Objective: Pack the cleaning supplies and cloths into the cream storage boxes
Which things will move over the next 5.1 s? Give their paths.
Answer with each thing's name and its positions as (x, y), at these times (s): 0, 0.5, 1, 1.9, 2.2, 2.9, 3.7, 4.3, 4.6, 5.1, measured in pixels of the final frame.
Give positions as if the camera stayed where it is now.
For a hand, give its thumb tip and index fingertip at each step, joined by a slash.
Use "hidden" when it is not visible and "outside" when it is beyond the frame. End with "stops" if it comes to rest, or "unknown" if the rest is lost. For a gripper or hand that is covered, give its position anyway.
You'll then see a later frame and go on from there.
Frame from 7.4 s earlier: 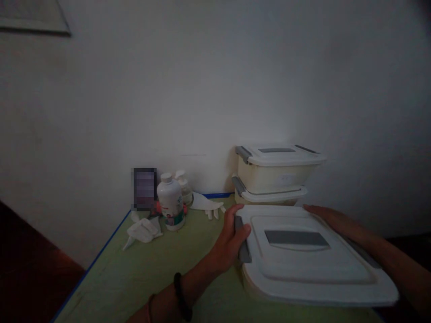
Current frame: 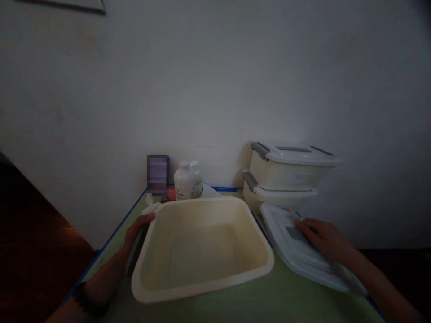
cream storage box base: hidden (213, 259) (223, 233) stops
white disinfectant bottle with teal label: (186, 182) (186, 182) (186, 182) (183, 184) (183, 184) (177, 158) (226, 195) (231, 218) (228, 220) (227, 220)
right hand: (294, 224)/(299, 238) (288, 233)/(288, 235) (257, 215)/(250, 210) (246, 207)/(252, 215) (243, 211)/(252, 218) (238, 198)/(234, 181) (249, 226)/(225, 193) (262, 263)/(225, 232) (255, 260)/(220, 227) (253, 253)/(222, 229)

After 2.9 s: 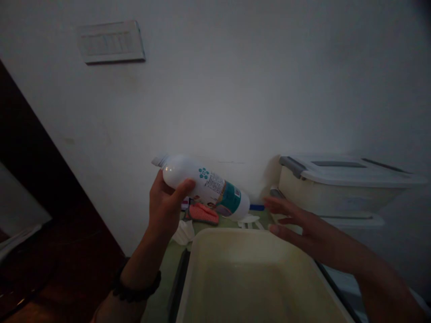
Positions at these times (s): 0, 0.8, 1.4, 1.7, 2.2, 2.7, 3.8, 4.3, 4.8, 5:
white disinfectant bottle with teal label: (204, 186) (260, 232) (268, 262) (262, 262) (262, 262) (258, 264) (239, 265) (240, 269) (243, 272) (243, 271)
left hand: (193, 179)/(185, 169) (233, 217)/(209, 168) (242, 278)/(240, 202) (237, 265)/(235, 194) (217, 202)/(226, 213) (220, 214)/(224, 214) (204, 265)/(221, 244) (202, 265)/(220, 245) (204, 255)/(218, 238) (205, 253)/(216, 237)
right hand: (271, 228)/(263, 203) (292, 274)/(254, 220) outside/(257, 272) outside/(251, 264) (301, 316)/(253, 266) (296, 321)/(253, 271) (277, 316)/(251, 267) outside/(253, 275) (270, 314)/(260, 273) (270, 313)/(259, 271)

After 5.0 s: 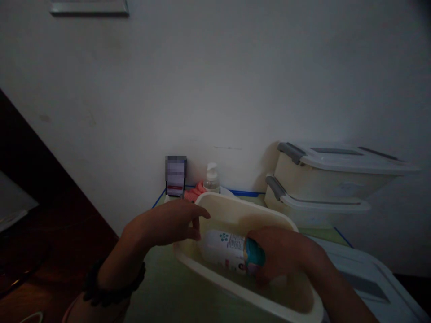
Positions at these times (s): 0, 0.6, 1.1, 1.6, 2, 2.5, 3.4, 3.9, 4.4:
cream storage box base: (248, 257) (247, 258) (247, 257) (245, 259) (244, 260) (244, 260) (234, 274) stops
white disinfectant bottle with teal label: (236, 252) (237, 253) (236, 252) (237, 245) (237, 260) (235, 282) stops
white disposable glove: hidden hidden hidden hidden hidden hidden (166, 199) (166, 199) (175, 218)
left hand: (199, 236)/(210, 221) (199, 237)/(203, 231) (199, 232)/(198, 234) (197, 234)/(195, 237) (197, 235)/(195, 238) (206, 211)/(207, 198) (194, 249)/(185, 244) (184, 204)/(185, 202) (174, 211)/(175, 210)
right hand: (260, 288)/(250, 251) (252, 274)/(244, 242) (257, 285)/(245, 248) (246, 266)/(246, 246) (250, 273)/(239, 242) (248, 220)/(243, 211) (260, 255)/(252, 252) (258, 237)/(263, 246) (250, 223)/(258, 235)

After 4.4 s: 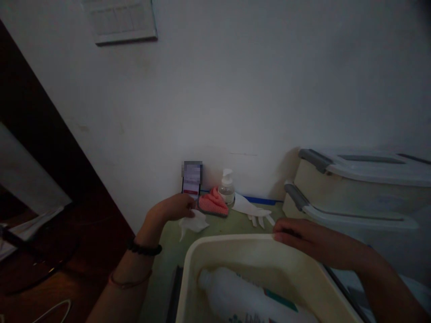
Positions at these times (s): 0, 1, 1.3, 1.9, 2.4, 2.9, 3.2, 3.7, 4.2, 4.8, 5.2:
cream storage box base: (261, 285) (261, 285) (261, 285) (261, 285) (261, 285) (255, 285) (254, 280) (226, 265) (245, 273) stops
white disposable glove: (193, 223) (227, 244) (230, 253) (253, 230) (245, 264) (223, 268) stops
left hand: (191, 216)/(192, 215) (244, 226)/(232, 215) (251, 236)/(239, 223) (228, 239)/(230, 211) (227, 256)/(232, 243) (213, 231)/(222, 230) (213, 231)/(221, 234) (203, 224)/(209, 228) (216, 223)/(204, 235) (226, 223)/(228, 222) (232, 221)/(236, 187)
right hand: (272, 234)/(280, 248) (252, 253)/(244, 230) (252, 250)/(247, 242) (301, 226)/(291, 228) (287, 247)/(278, 246) (276, 234)/(265, 232) (275, 234)/(266, 234) (256, 219)/(256, 216) (261, 207)/(261, 214) (271, 199)/(265, 202) (276, 205)/(266, 204)

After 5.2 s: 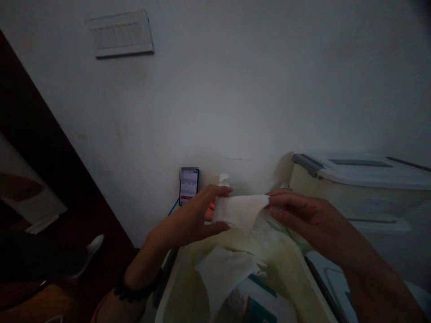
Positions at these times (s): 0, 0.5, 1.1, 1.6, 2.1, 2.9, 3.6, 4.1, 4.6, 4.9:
white disposable glove: (246, 214) (238, 225) (231, 235) (235, 236) (235, 263) (234, 259) (238, 244) (236, 253) (235, 257) (238, 245)
left hand: (228, 227)/(231, 193) (221, 214)/(225, 214) (229, 219)/(231, 213) (227, 214)/(230, 206) (229, 252)/(228, 251) (227, 252)/(221, 246) (224, 240)/(231, 222) (225, 247)/(229, 240) (220, 257)/(210, 242) (225, 240)/(220, 233)
right hand: (269, 211)/(260, 210) (253, 227)/(252, 206) (251, 223)/(249, 224) (255, 219)/(247, 218) (256, 255)/(256, 263) (255, 246)/(256, 249) (264, 243)/(265, 245) (255, 246)/(248, 249) (256, 259)/(265, 263) (257, 240)/(264, 244)

